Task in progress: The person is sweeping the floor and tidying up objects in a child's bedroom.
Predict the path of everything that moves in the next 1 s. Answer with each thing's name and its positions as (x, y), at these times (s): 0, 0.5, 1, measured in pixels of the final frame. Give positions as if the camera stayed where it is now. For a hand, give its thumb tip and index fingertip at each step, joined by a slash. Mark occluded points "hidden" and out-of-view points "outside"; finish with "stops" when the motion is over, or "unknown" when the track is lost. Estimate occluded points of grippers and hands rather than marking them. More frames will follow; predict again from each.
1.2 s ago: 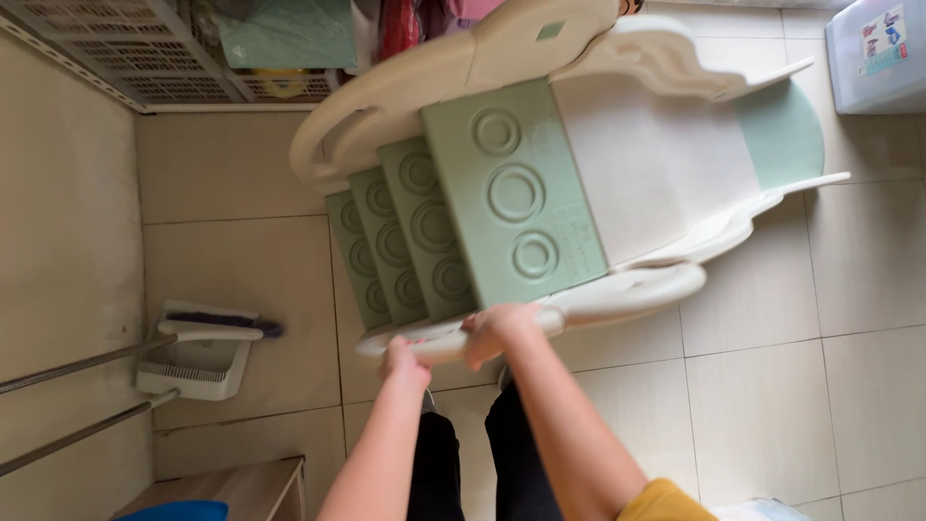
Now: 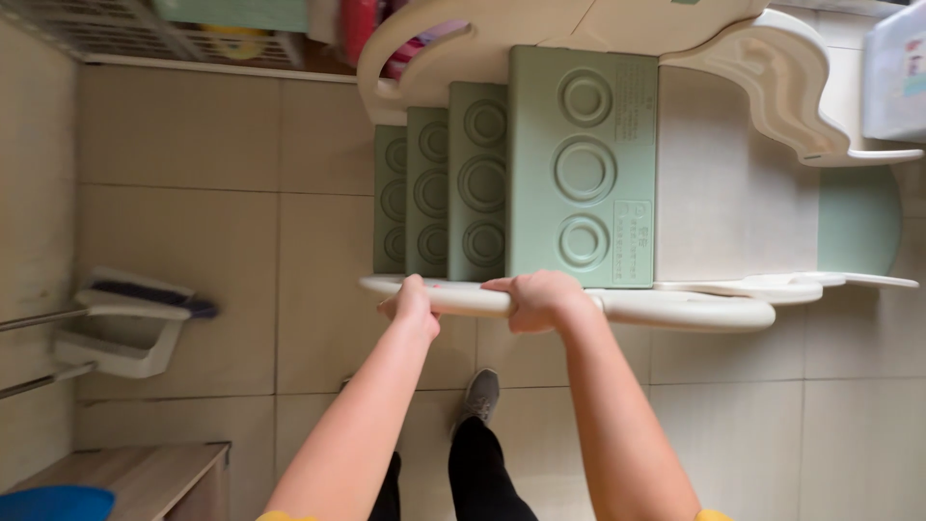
left hand: (421, 281)/(397, 296) (415, 271)/(396, 294) (400, 278)/(379, 276)
right hand: (525, 323)/(482, 288) (481, 324)/(472, 298) (439, 315)/(440, 314)

